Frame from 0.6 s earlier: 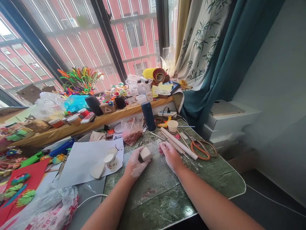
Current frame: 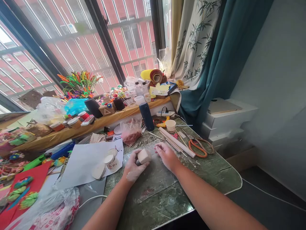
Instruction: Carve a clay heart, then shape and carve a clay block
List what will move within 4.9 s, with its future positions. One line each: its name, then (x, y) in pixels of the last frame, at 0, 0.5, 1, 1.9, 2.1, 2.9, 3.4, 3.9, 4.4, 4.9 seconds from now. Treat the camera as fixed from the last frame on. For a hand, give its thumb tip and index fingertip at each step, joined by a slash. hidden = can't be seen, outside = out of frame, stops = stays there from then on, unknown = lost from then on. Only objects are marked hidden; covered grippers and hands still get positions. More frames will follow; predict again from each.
pale clay cube: (143, 157) (143, 159) (146, 160) (148, 163) stops
pointed clay sculpting stick: (155, 136) (155, 136) (155, 136) (155, 136) (155, 136) (156, 135) (146, 146) (149, 143) (152, 139) (142, 144)
left hand: (148, 162)/(143, 151) (151, 165)/(147, 153) (151, 165)/(149, 154) (153, 170)/(150, 155) (152, 175)/(150, 155) (153, 177)/(151, 157) (152, 172)/(152, 160) stops
right hand: (156, 147)/(154, 148) (155, 151)/(152, 153) (169, 154)/(167, 146) (175, 155)/(172, 150) (167, 147)/(166, 142) (155, 137)/(155, 138) (145, 156)/(141, 154) (146, 153)/(146, 153) (153, 141)/(150, 139) (144, 144)/(142, 145)

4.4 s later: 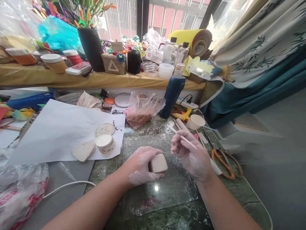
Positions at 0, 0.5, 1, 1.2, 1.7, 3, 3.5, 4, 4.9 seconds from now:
pointed clay sculpting stick: (182, 137) (177, 145) (171, 151) (172, 151) (172, 151) (167, 158) stops
right hand: (181, 139)/(177, 135) (178, 145)/(172, 145) (171, 154)/(165, 154) (171, 154)/(166, 154) (171, 154)/(166, 154) (167, 163)/(158, 159) (165, 162)/(158, 159) (162, 163)/(158, 164) (164, 163)/(157, 164)

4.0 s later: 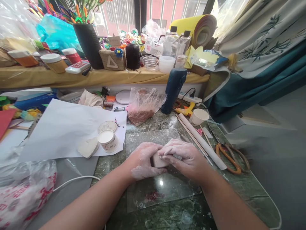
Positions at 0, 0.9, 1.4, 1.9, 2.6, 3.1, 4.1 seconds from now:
pointed clay sculpting stick: (168, 152) (166, 152) (166, 153) (168, 154) (198, 143) (180, 134) (173, 141)
left hand: (166, 173)/(166, 155) (166, 172)/(165, 157) (166, 172)/(165, 156) (165, 172)/(165, 154) (162, 173)/(165, 152) (163, 166)/(162, 148) (163, 168)/(164, 147)
right hand: (163, 158)/(159, 160) (165, 158)/(157, 159) (164, 158)/(156, 157) (163, 160)/(159, 160) (180, 144)/(182, 146) (180, 126)/(176, 131) (169, 145)/(162, 137)

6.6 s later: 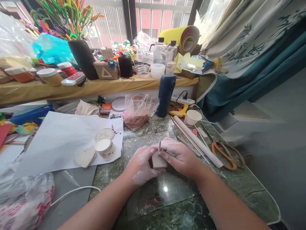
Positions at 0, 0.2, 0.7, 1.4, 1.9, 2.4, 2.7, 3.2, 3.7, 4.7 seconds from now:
pointed clay sculpting stick: (160, 148) (162, 145) (160, 146) (161, 148) (165, 147) (161, 150) (161, 153) (162, 154) (159, 156) (164, 154)
left hand: (163, 171)/(162, 151) (162, 169)/(162, 152) (163, 169)/(161, 153) (163, 169)/(161, 152) (164, 170)/(164, 149) (164, 169)/(162, 154) (164, 167)/(160, 158) (165, 167)/(161, 158) (164, 166)/(159, 164) (165, 169)/(161, 158)
right hand: (160, 153)/(152, 149) (158, 152)/(158, 154) (156, 153)/(159, 155) (160, 153)/(157, 155) (163, 153)/(156, 152) (160, 157)/(154, 158) (158, 161)/(155, 163) (157, 160)/(158, 163) (155, 163)/(153, 165) (160, 161)/(160, 162)

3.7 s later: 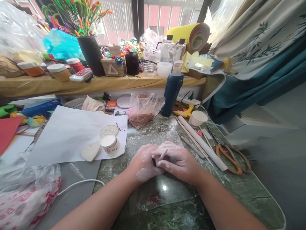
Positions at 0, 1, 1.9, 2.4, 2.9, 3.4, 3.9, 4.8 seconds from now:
pointed clay sculpting stick: (163, 155) (169, 153) (179, 146) (178, 149) (177, 149) (176, 153) stops
left hand: (167, 166)/(162, 163) (167, 169)/(164, 158) (168, 172)/(166, 153) stops
right hand: (159, 162)/(157, 164) (165, 160)/(165, 161) (176, 154)/(172, 149) (175, 157)/(171, 156) (171, 158)/(174, 158) (171, 159)/(169, 160) (170, 160)/(168, 163) (170, 160)/(164, 157)

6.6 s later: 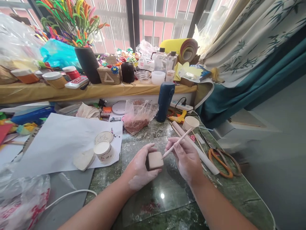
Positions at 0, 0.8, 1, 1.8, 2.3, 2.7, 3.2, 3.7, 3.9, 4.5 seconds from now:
pointed clay sculpting stick: (177, 143) (163, 146) (163, 147) (158, 148) (161, 150) (158, 150) (159, 151) (159, 153) (162, 151) (165, 152)
left hand: (158, 171)/(156, 148) (160, 172)/(158, 153) (161, 172)/(159, 153) (162, 171)/(160, 155) stops
right hand: (175, 145)/(169, 141) (161, 151)/(155, 140) (160, 151)/(154, 140) (157, 155)/(150, 156) (159, 155)/(152, 151) (157, 156)/(151, 149) (156, 157)/(150, 155) (156, 158)/(152, 162) (158, 154)/(156, 155) (160, 159)/(154, 154)

